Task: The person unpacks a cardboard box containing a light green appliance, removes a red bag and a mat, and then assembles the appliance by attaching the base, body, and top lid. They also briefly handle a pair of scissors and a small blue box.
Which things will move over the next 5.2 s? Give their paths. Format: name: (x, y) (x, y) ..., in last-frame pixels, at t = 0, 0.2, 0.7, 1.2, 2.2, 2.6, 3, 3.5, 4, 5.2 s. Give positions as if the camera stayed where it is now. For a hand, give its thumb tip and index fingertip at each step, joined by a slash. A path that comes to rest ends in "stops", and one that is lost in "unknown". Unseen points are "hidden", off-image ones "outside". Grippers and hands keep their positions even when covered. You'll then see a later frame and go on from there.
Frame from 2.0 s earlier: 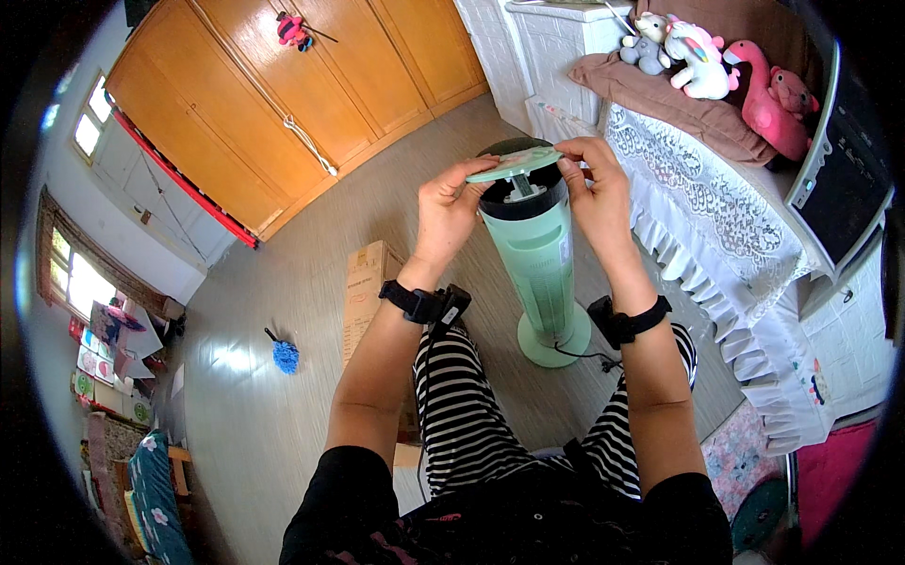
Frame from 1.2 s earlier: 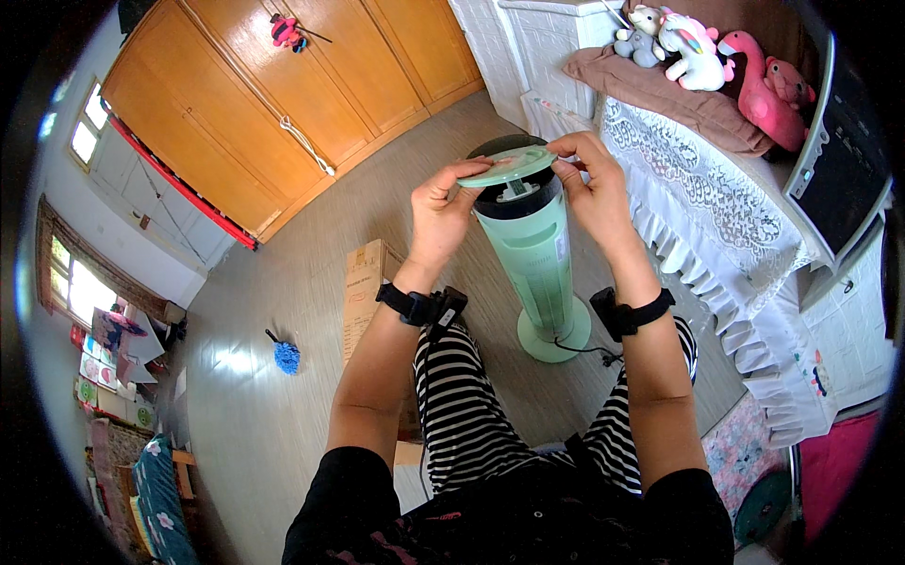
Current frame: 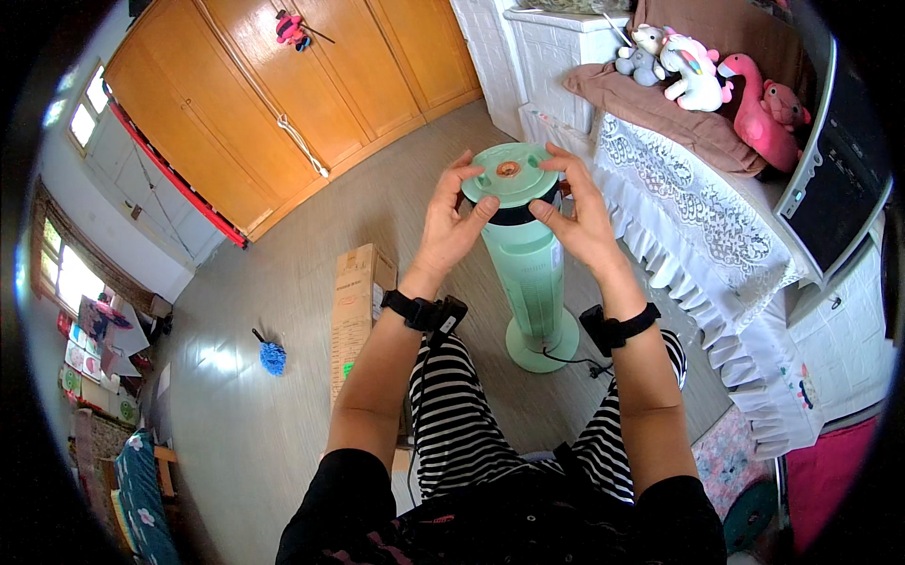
light green tower heater: (530, 277) (530, 277) (530, 277) (521, 271) (510, 266) (511, 266) (507, 266) (504, 272) (505, 274) (509, 295)
round light green lid: (509, 174) (507, 178) (529, 178) (516, 175) (517, 185) (526, 178) (522, 178) (525, 174) (521, 181) (532, 210)
left hand: (494, 196)/(486, 169) (487, 198)/(485, 175) (524, 187)/(522, 159) (479, 203)/(478, 180) (490, 244)/(469, 197) (498, 247)/(468, 193) (513, 251)/(472, 196) (528, 257)/(483, 202) (521, 262)/(484, 206) (508, 285)/(482, 218)
right hand: (533, 206)/(547, 168) (531, 208)/(543, 174) (536, 220)/(551, 154) (548, 226)/(565, 172) (565, 212)/(559, 181) (576, 168)/(565, 151) (537, 142)/(526, 107) (518, 152)/(506, 127) (518, 178)/(522, 146) (525, 149)/(527, 134)

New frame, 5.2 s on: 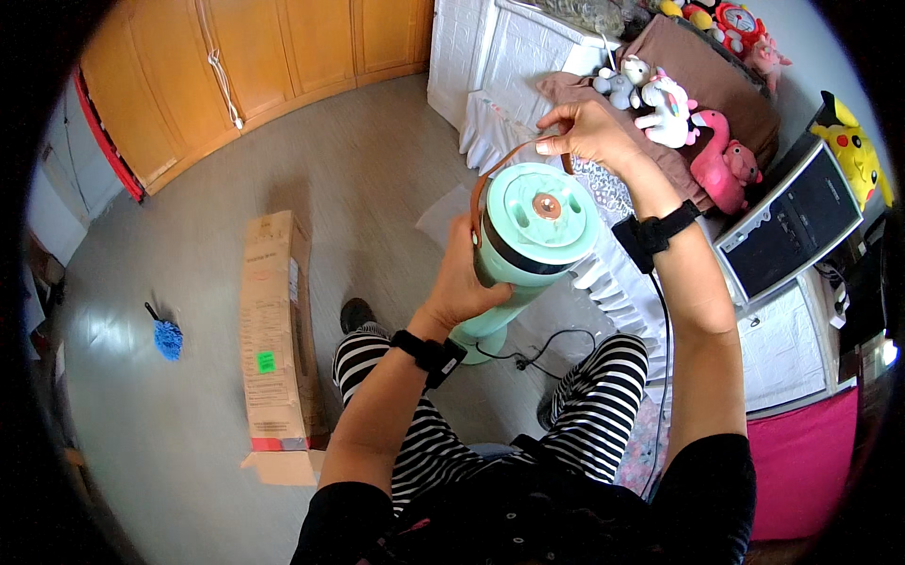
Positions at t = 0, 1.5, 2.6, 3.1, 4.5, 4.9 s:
light green tower heater: (506, 294) (491, 308) (488, 264) (526, 267) (493, 254) (503, 259)
round light green lid: (543, 210) (542, 258) (488, 160) (536, 169) (453, 154) (464, 162)
left hand: (509, 284)/(486, 208) (530, 332)/(514, 234) (517, 259)/(465, 185) (526, 266)/(494, 210) (454, 188)/(451, 173) (474, 194)/(473, 178)
right hand: (545, 147)/(546, 132) (519, 332)/(524, 270) (486, 206)/(503, 148) (563, 242)/(567, 199) (481, 335)/(504, 253) (489, 318)/(508, 261)

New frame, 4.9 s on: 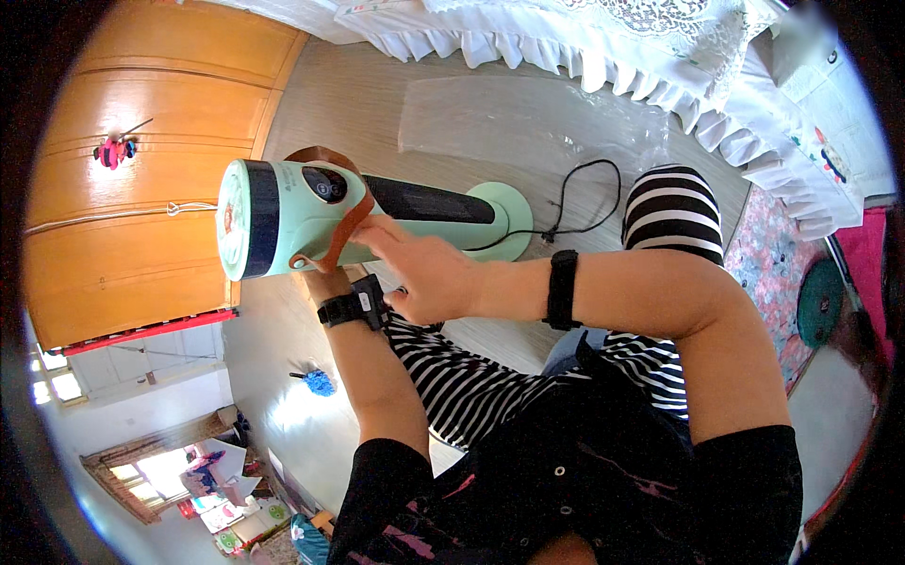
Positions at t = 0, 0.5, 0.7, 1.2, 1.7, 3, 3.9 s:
light green tower heater: (371, 212) (377, 209) (380, 215) (393, 210) (399, 175) (337, 131) (363, 155)
round light green lid: (233, 219) (250, 190) (261, 184) (304, 135) (295, 103) hidden hidden
left hand: (284, 201)/(298, 162) (339, 230)/(324, 218) (402, 254)/(355, 228) (332, 208)/(339, 178) (421, 206)/(376, 173) (334, 176)/(276, 120) (330, 155)/(283, 121)
right hand: (389, 291)/(354, 230) (390, 209)/(369, 173) (419, 223)/(380, 191) (417, 231)/(409, 167) (449, 199)/(422, 134) (329, 145)/(342, 46) (352, 144)/(353, 54)

